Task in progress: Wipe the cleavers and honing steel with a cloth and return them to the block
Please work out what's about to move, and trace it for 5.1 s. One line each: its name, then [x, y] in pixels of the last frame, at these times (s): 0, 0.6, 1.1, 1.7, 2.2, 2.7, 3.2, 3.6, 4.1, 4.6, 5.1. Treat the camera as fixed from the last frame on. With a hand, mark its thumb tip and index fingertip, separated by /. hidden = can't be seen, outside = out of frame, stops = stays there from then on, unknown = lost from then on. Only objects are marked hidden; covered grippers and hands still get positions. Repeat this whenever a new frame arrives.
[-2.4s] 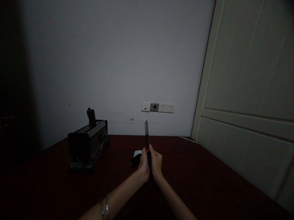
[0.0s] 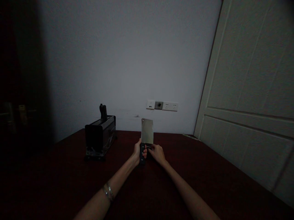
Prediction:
black and white cloth: [149, 148] [149, 147] [162, 124] [148, 128] [149, 127] [149, 135] [152, 123] [151, 132] [145, 136] [151, 120] [153, 129]
right hand: [150, 149]/[151, 149] [150, 153]/[151, 147] [164, 121]/[164, 118] [148, 134]/[143, 127] [149, 133]/[144, 126] [148, 141]/[143, 133] [150, 127]/[146, 120] [149, 138]/[144, 130] [146, 143]/[139, 134] [151, 126]/[147, 119] [154, 142]/[146, 136]

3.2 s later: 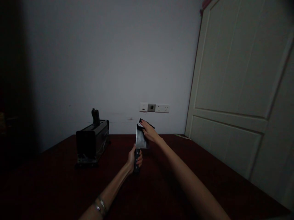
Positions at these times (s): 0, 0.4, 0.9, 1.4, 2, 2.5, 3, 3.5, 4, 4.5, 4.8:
steel cleaver with black handle: [142, 142] [140, 143] [136, 138] [140, 141] [140, 140] [140, 140] [143, 142] [140, 141] stops
black and white cloth: [145, 126] [144, 135] [139, 139] [145, 125] [144, 138] [141, 136] [142, 123] [137, 141] [139, 128] [140, 125] [138, 129]
right hand: [143, 130]/[139, 123] [143, 140]/[138, 133] [140, 146]/[133, 137] [145, 129]/[140, 122] [148, 144]/[140, 138] [144, 142]/[135, 136] [144, 129]/[136, 123] [140, 148]/[131, 141] [141, 136]/[132, 129] [142, 132]/[134, 124] [139, 136]/[132, 127]

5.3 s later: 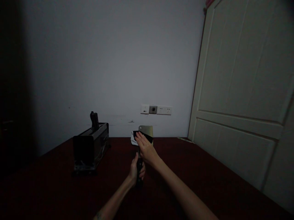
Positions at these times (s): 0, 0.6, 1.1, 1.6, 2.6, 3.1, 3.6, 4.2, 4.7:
black and white cloth: [141, 137] [147, 129] [144, 132] [145, 142] [152, 133] [149, 155] [150, 141] [149, 136] [149, 135]
right hand: [141, 147]/[134, 137] [146, 137]/[142, 127] [143, 141]/[138, 131] [142, 149]/[138, 139] [149, 139]/[145, 133] [149, 163]/[143, 154] [148, 150]/[143, 142] [146, 144]/[141, 137] [145, 141]/[142, 134]

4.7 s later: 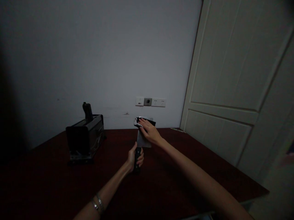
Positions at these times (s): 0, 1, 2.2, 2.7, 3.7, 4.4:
steel cleaver with black handle: [143, 140] [140, 134] [140, 136] [141, 133] [137, 128] [139, 130]
black and white cloth: [144, 123] [142, 142] [143, 135] [145, 137] [141, 128] [143, 126]
left hand: [136, 142]/[140, 154] [133, 141]/[137, 152] [134, 141]/[138, 151] [135, 140]/[139, 151] [132, 135]/[137, 142] [134, 135]/[139, 143]
right hand: [141, 129]/[137, 124] [141, 149]/[135, 142] [141, 139]/[138, 133] [145, 143]/[138, 139] [138, 134]/[135, 132] [139, 136]/[139, 129]

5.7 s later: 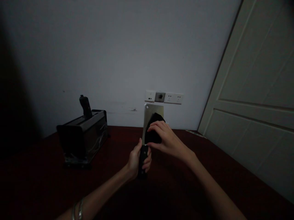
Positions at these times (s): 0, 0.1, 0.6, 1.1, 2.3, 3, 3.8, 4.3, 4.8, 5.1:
steel cleaver with black handle: [149, 133] [149, 133] [149, 132] [150, 131] [149, 134] [152, 135] [154, 134] [154, 133] [154, 135] [154, 136]
black and white cloth: [155, 128] [155, 128] [154, 128] [154, 127] [157, 127] [155, 129] [156, 129] [156, 129] [158, 127] [162, 125]
right hand: [149, 144]/[147, 133] [148, 144]/[147, 133] [147, 143]/[146, 134] [148, 143]/[146, 135] [151, 145]/[150, 136] [149, 146]/[148, 136] [149, 145]/[149, 137] [149, 146]/[149, 137] [150, 139]/[148, 134] [158, 129]/[158, 125]

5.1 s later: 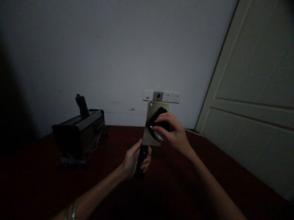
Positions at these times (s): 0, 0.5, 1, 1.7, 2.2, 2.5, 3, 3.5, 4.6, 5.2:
steel cleaver with black handle: [152, 134] [154, 131] [148, 126] [153, 131] [151, 130] [151, 131] [148, 130] [142, 131] [144, 127] [142, 128]
black and white cloth: [158, 123] [164, 123] [166, 125] [167, 126] [168, 126] [169, 125] [164, 130] [153, 131] [152, 131] [151, 133]
left hand: [142, 140]/[151, 154] [147, 142]/[150, 149] [147, 142]/[146, 145] [155, 151]/[149, 151] [151, 147]/[150, 151] [153, 149]/[151, 153] [152, 150]/[149, 151] [151, 146]/[147, 149] [154, 149]/[149, 150] [152, 148]/[149, 148]
right hand: [155, 127]/[155, 124] [167, 116]/[167, 115] [171, 114]/[171, 115] [169, 115]/[166, 115] [168, 115]/[167, 115] [169, 115]/[168, 115] [162, 119]/[165, 118] [150, 128]/[153, 124] [147, 137]/[148, 124] [148, 142]/[147, 139]

